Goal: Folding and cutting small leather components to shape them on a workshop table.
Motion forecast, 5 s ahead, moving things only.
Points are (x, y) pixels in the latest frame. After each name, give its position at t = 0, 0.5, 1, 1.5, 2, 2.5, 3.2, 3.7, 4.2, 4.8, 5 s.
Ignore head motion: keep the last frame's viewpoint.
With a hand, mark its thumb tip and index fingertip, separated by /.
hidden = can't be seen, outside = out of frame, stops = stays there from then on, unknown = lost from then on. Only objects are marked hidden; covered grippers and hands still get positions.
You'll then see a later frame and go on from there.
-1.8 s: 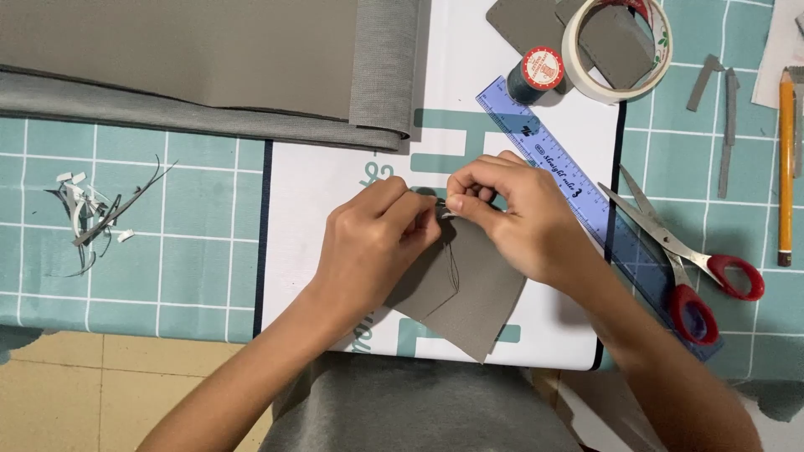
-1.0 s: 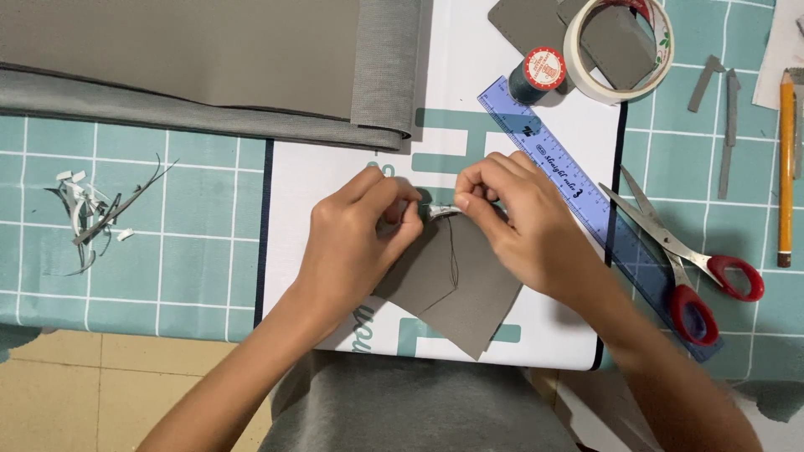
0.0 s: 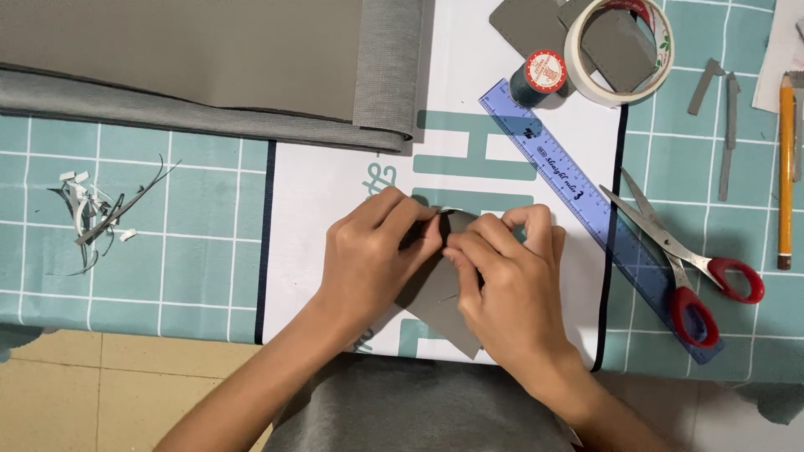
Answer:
left hand: (430, 208)/(422, 222) (441, 222)/(436, 221) (423, 211)/(439, 192) (441, 214)/(446, 210) (431, 212)/(441, 211) (439, 215)/(437, 217) (432, 225)/(423, 230) (416, 201)/(425, 190) (445, 241)/(448, 229) (460, 242)/(458, 232) (452, 238)/(449, 235)
right hand: (456, 245)/(450, 253) (461, 246)/(470, 215) (453, 229)/(456, 195) (460, 218)/(459, 220) (454, 217)/(461, 218) (464, 218)/(468, 228) (468, 223)/(466, 235) (461, 240)/(486, 235) (466, 245)/(462, 250) (474, 239)/(464, 241) (475, 244)/(473, 253)

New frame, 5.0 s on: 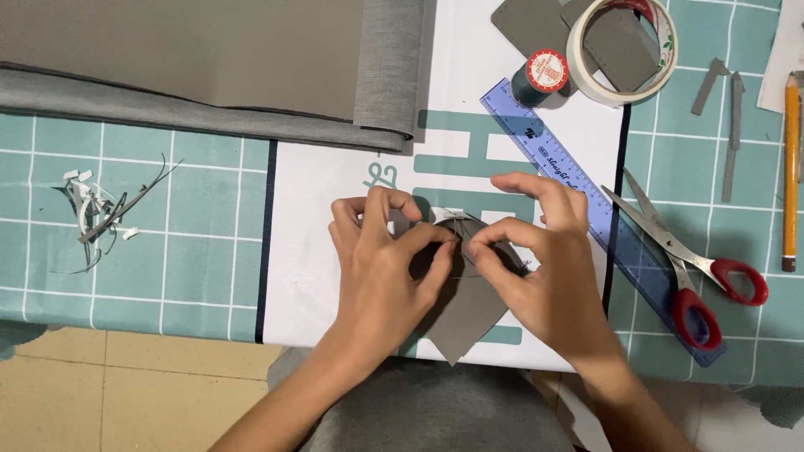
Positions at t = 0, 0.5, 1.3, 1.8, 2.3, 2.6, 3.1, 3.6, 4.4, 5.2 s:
sewing needle with dark thread: (469, 277) (469, 277) (469, 277) (469, 277) (469, 277) (469, 277) (459, 278) (491, 256) (488, 238) hidden
left hand: (451, 239)/(448, 236) (445, 234)/(437, 238) (425, 225)/(423, 231) (422, 246)/(419, 224) (438, 234)/(445, 213) (442, 229)/(439, 219) (439, 228)/(434, 232) (443, 230)/(438, 225) (494, 277)/(457, 259) (462, 312)/(445, 314)
right hand: (474, 245)/(472, 254) (484, 250)/(488, 267) (490, 248)/(492, 265) (453, 302)/(470, 276) (464, 260)/(475, 284) (489, 263)/(491, 270) (485, 258)/(487, 278) (506, 245)/(500, 255) (503, 224)/(494, 235) (482, 308)/(464, 313)

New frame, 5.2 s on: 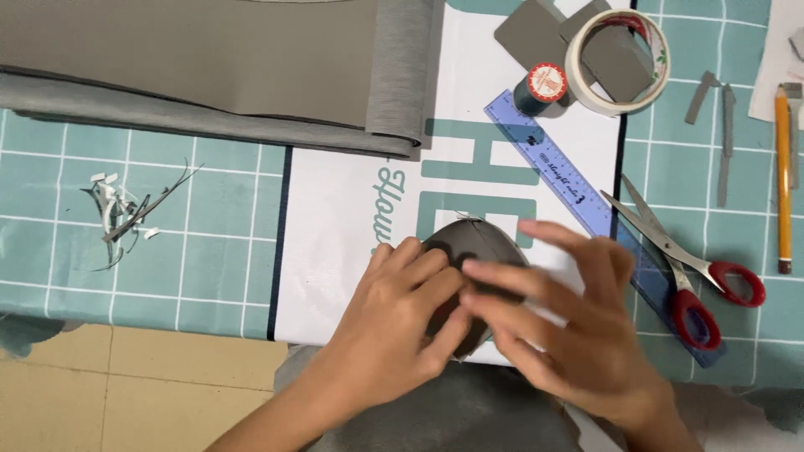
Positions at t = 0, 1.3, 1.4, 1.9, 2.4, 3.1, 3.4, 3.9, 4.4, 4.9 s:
small gray leather piece with curved edge: (470, 285) (465, 278) (466, 278) (471, 276) (479, 264) (468, 280) (467, 288) (468, 296) stops
sewing needle with dark thread: hidden (500, 250) (491, 244) (488, 232) (494, 243) (479, 239) stops
left hand: (469, 303)/(453, 305) (445, 216)/(440, 223) (451, 220)/(442, 230) (462, 230)/(459, 219) (460, 222)/(458, 229) (446, 213)/(442, 226) (451, 224)/(449, 234) (452, 225)/(446, 244) (451, 224)/(450, 243) (453, 228)/(454, 242)
right hand: (489, 298)/(471, 301) (527, 247)/(513, 245) (516, 239)/(503, 244) (501, 234)/(490, 230) (509, 237)/(497, 238) (503, 242)/(500, 241) (492, 238)/(494, 239) (488, 235)/(488, 242) (495, 235)/(491, 242) (498, 236)/(490, 243)

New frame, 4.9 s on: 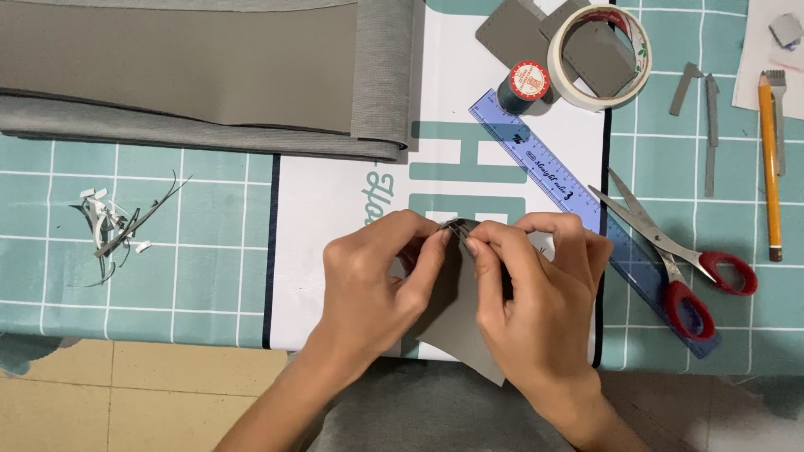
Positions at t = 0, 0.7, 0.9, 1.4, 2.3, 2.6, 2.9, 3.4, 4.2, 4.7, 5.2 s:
small gray leather piece with curved edge: (460, 298) (477, 291) (477, 288) (488, 221) (497, 209) (496, 205) (499, 204) (504, 212) (503, 217) (523, 221) (533, 264)
sewing needle with dark thread: (461, 235) (478, 245) (481, 246) (494, 214) (508, 219) (505, 219) (506, 218) (514, 237) (509, 245) hidden hidden
left hand: (437, 230)/(439, 244) (451, 243)/(454, 256) (455, 240)/(458, 253) (483, 205)/(468, 211) (492, 230)/(465, 240) (503, 209)/(475, 224) (506, 216)/(486, 222) (510, 232)/(491, 242) (503, 235)/(482, 246) (517, 235)/(524, 228) (546, 247)/(544, 250)
right hand: (483, 236)/(475, 243) (511, 238)/(494, 247) (511, 238)/(496, 245) (509, 201)/(505, 212) (513, 225)/(514, 210) (509, 225)/(499, 217) (515, 225)/(501, 218) (529, 240)/(515, 235) (515, 240)/(509, 241) (538, 244)/(549, 235) (564, 243)/(561, 240)

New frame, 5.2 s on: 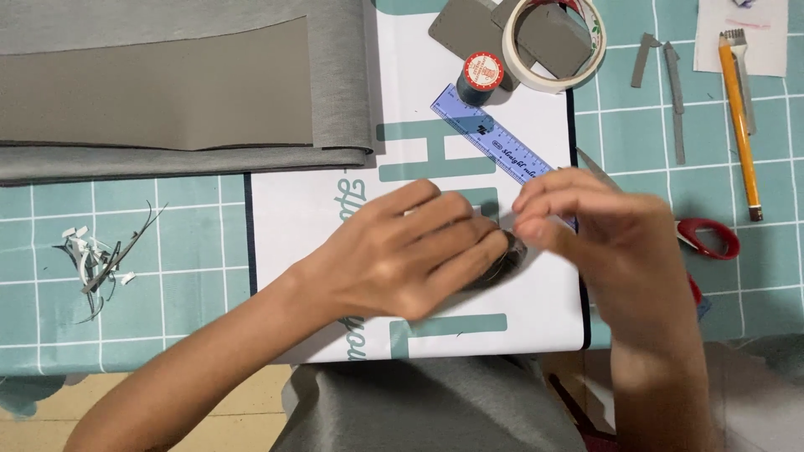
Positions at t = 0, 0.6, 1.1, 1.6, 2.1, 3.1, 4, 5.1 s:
small gray leather piece with curved edge: (487, 254) (460, 287) (460, 267) (458, 256) (456, 252) (455, 259) (451, 260) (450, 232)
sewing needle with dark thread: hidden (472, 187) (481, 166) (481, 162) (473, 149) (541, 68) (502, 106) (498, 179)
left hand: (498, 236)/(497, 239) (474, 221)/(474, 221) (455, 199)/(467, 195) (458, 187)/(467, 181) (458, 181)/(442, 196) (457, 187)/(456, 190) (453, 210)/(455, 195) (451, 184)/(456, 188)
right hand: (520, 229)/(518, 227) (488, 199)/(474, 216) (484, 176)/(475, 197) (486, 174)/(484, 193) (478, 153)/(463, 168) (540, 68)/(554, 83) (506, 113)/(491, 106) (508, 176)/(514, 165)

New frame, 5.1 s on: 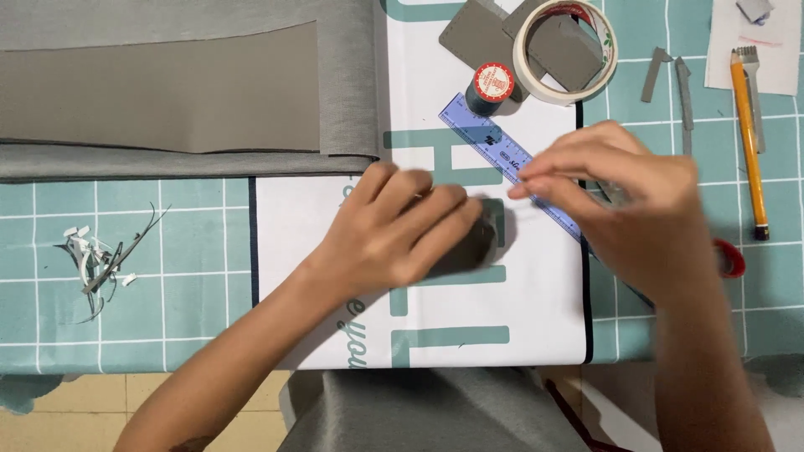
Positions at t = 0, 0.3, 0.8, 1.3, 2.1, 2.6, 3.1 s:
small gray leather piece with curved edge: (460, 245) (443, 227) (438, 229) (443, 230) (441, 243) (439, 249) (446, 278)
sewing needle with dark thread: (510, 192) (530, 236) (509, 247) (502, 247) (494, 248) (493, 250) (498, 239)
left hand: (462, 197)/(467, 201) (454, 251)/(463, 250) (450, 255)/(465, 247) (459, 251)/(471, 243) (447, 247)/(461, 248) (439, 250)/(464, 247) (471, 244)/(466, 229)
right hand: (520, 190)/(527, 179) (549, 234)/(554, 231) (561, 217)/(539, 234) (549, 219)/(531, 232) (550, 216)/(519, 239) (537, 221)/(520, 236) (528, 218)/(511, 231)

